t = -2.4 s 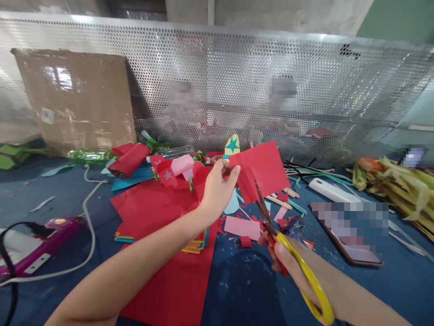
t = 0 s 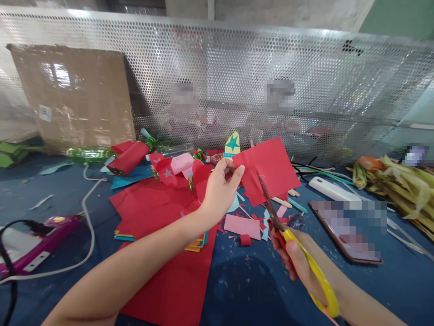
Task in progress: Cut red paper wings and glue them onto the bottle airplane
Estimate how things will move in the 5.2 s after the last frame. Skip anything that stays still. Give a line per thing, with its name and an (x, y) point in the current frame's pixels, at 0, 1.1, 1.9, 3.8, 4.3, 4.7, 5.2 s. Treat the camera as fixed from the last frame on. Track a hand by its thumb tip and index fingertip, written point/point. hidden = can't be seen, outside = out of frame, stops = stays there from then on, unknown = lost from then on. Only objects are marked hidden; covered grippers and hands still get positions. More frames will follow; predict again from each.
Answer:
yellow and red scissors: (281, 232) (279, 223) (280, 219) hidden hidden (271, 213) (271, 213)
red paper rectangle: (270, 170) (276, 173) (281, 174) (262, 167) (269, 173) (276, 176) (278, 179)
left hand: (243, 167)/(236, 173) (245, 170)/(238, 178) (247, 171)/(240, 178) (238, 163)/(232, 169) (244, 169)/(241, 169) (247, 171)/(242, 172) (251, 175)/(244, 175)
right hand: (284, 236)/(281, 253) (278, 232)/(273, 243) (277, 230)/(264, 235) unknown

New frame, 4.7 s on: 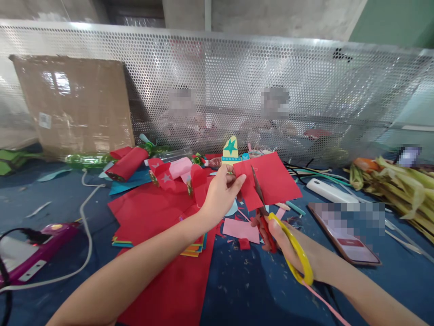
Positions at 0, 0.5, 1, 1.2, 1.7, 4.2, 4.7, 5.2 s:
yellow and red scissors: (268, 216) (269, 216) (270, 216) (270, 216) (272, 217) (278, 224) (282, 199) (280, 197)
red paper rectangle: (273, 179) (274, 182) (278, 181) (279, 180) (280, 180) (257, 234) stops
red paper strip: hidden hidden hidden hidden (253, 192) (262, 212) (258, 206) (253, 204)
left hand: (244, 175)/(239, 176) (248, 178)/(241, 179) (249, 178)/(241, 178) (249, 178)/(242, 178) (250, 178)/(242, 178) (261, 195)/(264, 206) (256, 194)/(256, 200) (254, 194)/(250, 201)
right hand: (268, 224)/(254, 231) (266, 222)/(258, 237) (270, 222)/(256, 230) (273, 225)/(262, 234) (276, 230)/(268, 240) (263, 235)/(262, 242) (292, 193)/(277, 220) (276, 193)/(279, 191)

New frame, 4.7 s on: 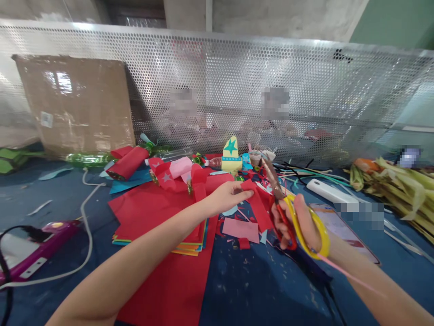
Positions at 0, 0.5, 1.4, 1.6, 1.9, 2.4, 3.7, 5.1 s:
yellow and red scissors: (282, 199) (280, 197) (270, 197) stops
red paper strip: (258, 206) (253, 203) (267, 182) (269, 184) (264, 186) (260, 193) (273, 186) (272, 184)
red bottle airplane with light blue wings: (212, 183) (212, 183) (212, 183) (212, 183) (212, 183) (217, 185) (237, 208) (233, 198)
left hand: (256, 193)/(256, 200) (254, 194)/(250, 201) (227, 161)/(228, 166) (192, 159)/(188, 159) (193, 199)/(191, 176) (197, 199)/(193, 181) (210, 221)/(210, 196) (208, 213)/(206, 190)
right hand: (291, 192)/(277, 220) (276, 193)/(279, 191) (272, 187)/(268, 188) (276, 187)/(273, 184) (275, 189)/(275, 186) (269, 195)/(268, 190) (271, 190)/(269, 187) (281, 181)/(279, 178)

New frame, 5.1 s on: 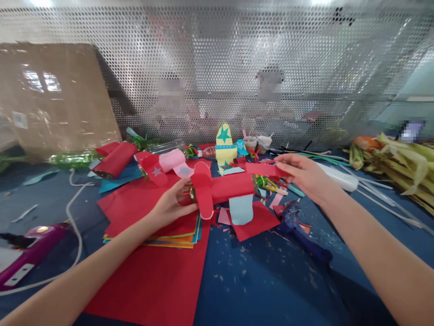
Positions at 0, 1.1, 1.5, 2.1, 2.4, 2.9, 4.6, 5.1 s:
yellow and red scissors: (270, 186) (270, 186) (270, 186) (274, 173) (282, 162) (286, 163) (321, 153) (291, 166)
red paper strip: (266, 169) (251, 186) (252, 171) (237, 168) (235, 167) (238, 172) hidden (253, 144)
red bottle airplane with light blue wings: (226, 187) (214, 177) stops
left hand: (199, 205)/(197, 182) (236, 192)/(234, 175) (249, 173)/(248, 170) (236, 168)/(236, 166) (235, 165)/(235, 166) (239, 172)/(241, 171) unknown
right hand: (274, 165)/(273, 163) (260, 176)/(258, 174) (272, 173)/(275, 174) (269, 177)/(269, 180) (276, 158)/(273, 174) (281, 157)/(283, 170) (343, 131)/(303, 154) (278, 159)/(280, 178)

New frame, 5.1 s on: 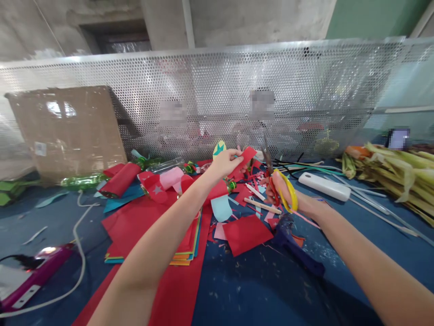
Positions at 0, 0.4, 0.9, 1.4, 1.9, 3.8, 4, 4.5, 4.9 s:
yellow and red scissors: (277, 181) (266, 185) (250, 191) (250, 192) (255, 183) (248, 202) stops
red paper strip: (243, 161) (225, 159) (229, 167) (228, 170) (225, 173) (212, 190) (212, 191) (212, 193) (228, 231)
red bottle airplane with light blue wings: (216, 190) (216, 190) (216, 190) (216, 190) (216, 190) (216, 190) (207, 194) (208, 195) (211, 195)
left hand: (242, 158)/(245, 160) (225, 160)/(226, 163) (232, 166)/(235, 167) stops

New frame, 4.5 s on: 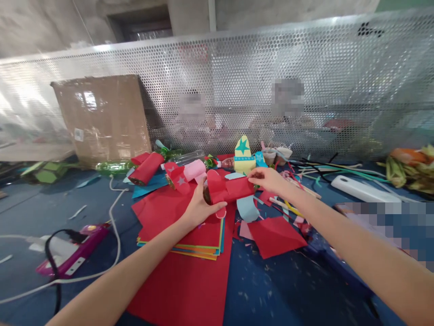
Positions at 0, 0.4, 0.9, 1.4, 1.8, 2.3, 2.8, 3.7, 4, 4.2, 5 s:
red paper strip: (238, 187) (263, 231) (277, 267) stops
red bottle airplane with light blue wings: (230, 189) (233, 190) (235, 190) (236, 191) (235, 192) (234, 200) (234, 199) (235, 199) (237, 198) (237, 198) (234, 199)
dark blue glue gun: (328, 254) (328, 254) (334, 259) (368, 261) (327, 227) (265, 196) (267, 197) (270, 201) (277, 196) (281, 193) (267, 202)
small red paper scrap: hidden hidden hidden (337, 233) (291, 204) (246, 184) (246, 189) (250, 191) (257, 187) (261, 184) (247, 193)
left hand: (226, 201)/(207, 173) (226, 202)/(213, 176) (226, 205)/(217, 178) (219, 214)/(218, 184) (220, 212)/(219, 188) (222, 212)/(223, 192) (222, 213)/(225, 191) (223, 214)/(227, 193) stops
right hand: (244, 178)/(244, 178) (277, 220)/(277, 220) (331, 263)/(334, 247) (387, 283)/(371, 264) (298, 230)/(298, 237) (253, 197)/(254, 212) (254, 201)/(258, 216) (257, 203)/(263, 221) (262, 200)/(270, 217) (265, 197)/(273, 212) (254, 207)/(263, 225)

